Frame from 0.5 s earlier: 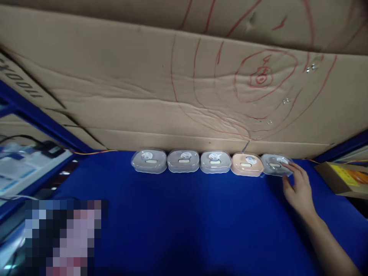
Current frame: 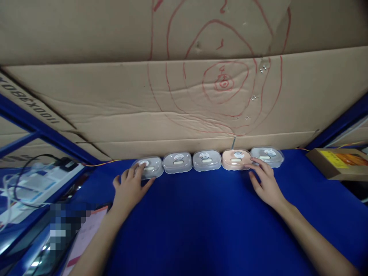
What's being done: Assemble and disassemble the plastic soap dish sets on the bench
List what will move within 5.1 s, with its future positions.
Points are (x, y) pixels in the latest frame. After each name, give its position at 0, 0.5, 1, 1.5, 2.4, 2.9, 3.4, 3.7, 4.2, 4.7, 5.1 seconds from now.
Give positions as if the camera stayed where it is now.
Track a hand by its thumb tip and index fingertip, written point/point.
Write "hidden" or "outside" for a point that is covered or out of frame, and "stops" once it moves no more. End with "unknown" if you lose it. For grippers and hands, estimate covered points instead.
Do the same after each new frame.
clear soap dish lid with sticker: (147, 166) (188, 209) (204, 204) (211, 187) (204, 185) stops
grey slotted soap tray: (148, 170) (188, 215) (204, 212) (207, 217) (212, 229) (212, 231) (212, 231) (220, 219) (237, 198) (216, 214) (211, 210)
cream soap dish base: hidden hidden hidden (205, 213) (210, 223) (210, 225) (209, 226) (210, 239) (218, 254) (220, 262) (220, 261)
left hand: (151, 175)/(144, 165) (183, 226)/(184, 207) (201, 228)/(199, 194) (198, 245)/(200, 197) (206, 251)/(209, 212) (203, 254)/(207, 213) (204, 253)/(207, 211) (207, 254)/(207, 211) outside/(213, 245) outside/(220, 267) outside/(221, 265)
right hand: (251, 174)/(244, 167) (224, 197)/(215, 191) (212, 223)/(205, 197) (216, 206)/(216, 181) (220, 254)/(204, 211) (219, 259)/(206, 220) (215, 255)/(205, 221) (225, 242)/(213, 207) (242, 219)/(229, 192) (223, 236)/(209, 209) (217, 231)/(206, 204)

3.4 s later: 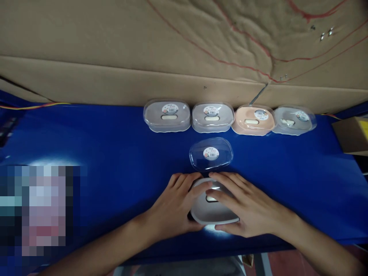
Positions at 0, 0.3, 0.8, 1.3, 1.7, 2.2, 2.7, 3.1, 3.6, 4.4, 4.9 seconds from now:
clear soap dish lid with sticker: (211, 154) (211, 154) (211, 154) (211, 154) (211, 154) (211, 154) (212, 150) (198, 151) (133, 142) (122, 117) (122, 117)
grey slotted soap tray: (214, 202) (228, 195) (253, 173) (221, 186) (215, 182) (214, 183) (208, 181) (186, 180) (116, 175) (112, 147) (106, 145)
cream soap dish base: (212, 199) (214, 214) (224, 230) (224, 234) (223, 232) (221, 232) (221, 233) (194, 240) (133, 230) (123, 195) (110, 187)
left hand: (203, 217)/(211, 183) (205, 217)/(212, 184) (214, 268)/(215, 214) (213, 267)/(220, 233) (211, 266)/(222, 231) (258, 257)/(269, 226) (241, 180)/(230, 159) (215, 183)/(214, 164) (153, 170)/(150, 154) (127, 162)/(101, 141) (122, 180)/(101, 160)
right hand: (216, 225)/(208, 193) (231, 218)/(221, 182) (254, 194)/(245, 165) (226, 207)/(213, 181) (221, 203)/(210, 176) (241, 161)/(231, 147) (250, 153)/(241, 141) (242, 159)/(239, 143) (233, 162)/(233, 145) (228, 165)/(225, 150) (227, 165)/(224, 150)

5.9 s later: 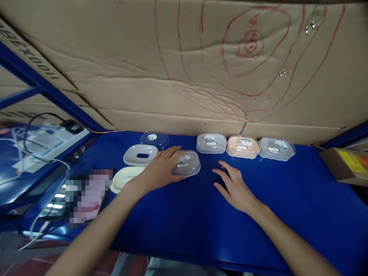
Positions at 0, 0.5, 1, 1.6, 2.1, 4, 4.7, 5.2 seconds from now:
clear soap dish lid with sticker: (185, 161) (180, 145) stops
grey slotted soap tray: (185, 166) (185, 177) (190, 175) (175, 160) (172, 159) stops
cream soap dish base: hidden (189, 177) (189, 177) (196, 199) (193, 194) (166, 187) stops
clear soap dish lid with sticker: (211, 141) (211, 141) (211, 141) (211, 141) (211, 141) (212, 156) (207, 146) (207, 146)
grey slotted soap tray: (211, 146) (211, 146) (211, 146) (211, 146) (211, 146) hidden (216, 210) (219, 212)
cream soap dish base: hidden hidden hidden hidden hidden hidden (209, 201) (211, 223)
left hand: (182, 176)/(185, 154) (177, 156)/(183, 139) (194, 185)/(196, 158) (176, 173)/(181, 159) (156, 164)/(154, 149) unknown
right hand: (216, 183)/(213, 172) (207, 201)/(200, 185) (208, 200)/(200, 183) (206, 206)/(200, 185) (205, 209)/(202, 208) (210, 167)/(209, 151) (216, 232)/(205, 194) (216, 227)/(206, 193)

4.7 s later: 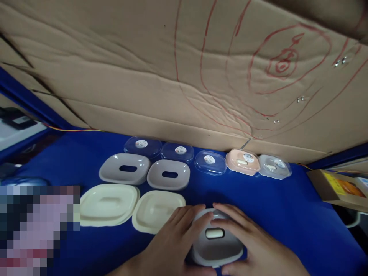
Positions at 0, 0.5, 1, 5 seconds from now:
grey slotted soap tray: (216, 236) (220, 238) (220, 192) (210, 196)
cream soap dish base: (215, 234) (218, 263) hidden (232, 268)
left hand: (215, 274)/(213, 215) (201, 274)/(215, 224) unknown
right hand: (224, 275)/(210, 222) (227, 272)/(212, 222) (222, 204)/(223, 188) unknown

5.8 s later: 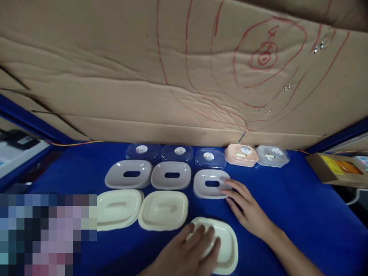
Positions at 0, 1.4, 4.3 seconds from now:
cream soap dish base: (214, 244) (210, 223) (209, 223)
clear soap dish lid with sticker: (241, 153) (251, 165) (239, 163)
left hand: (210, 249)/(217, 238) (210, 250)/(225, 249) (177, 261)/(163, 219)
right hand: (230, 201)/(219, 192) (244, 176)/(249, 155) unknown

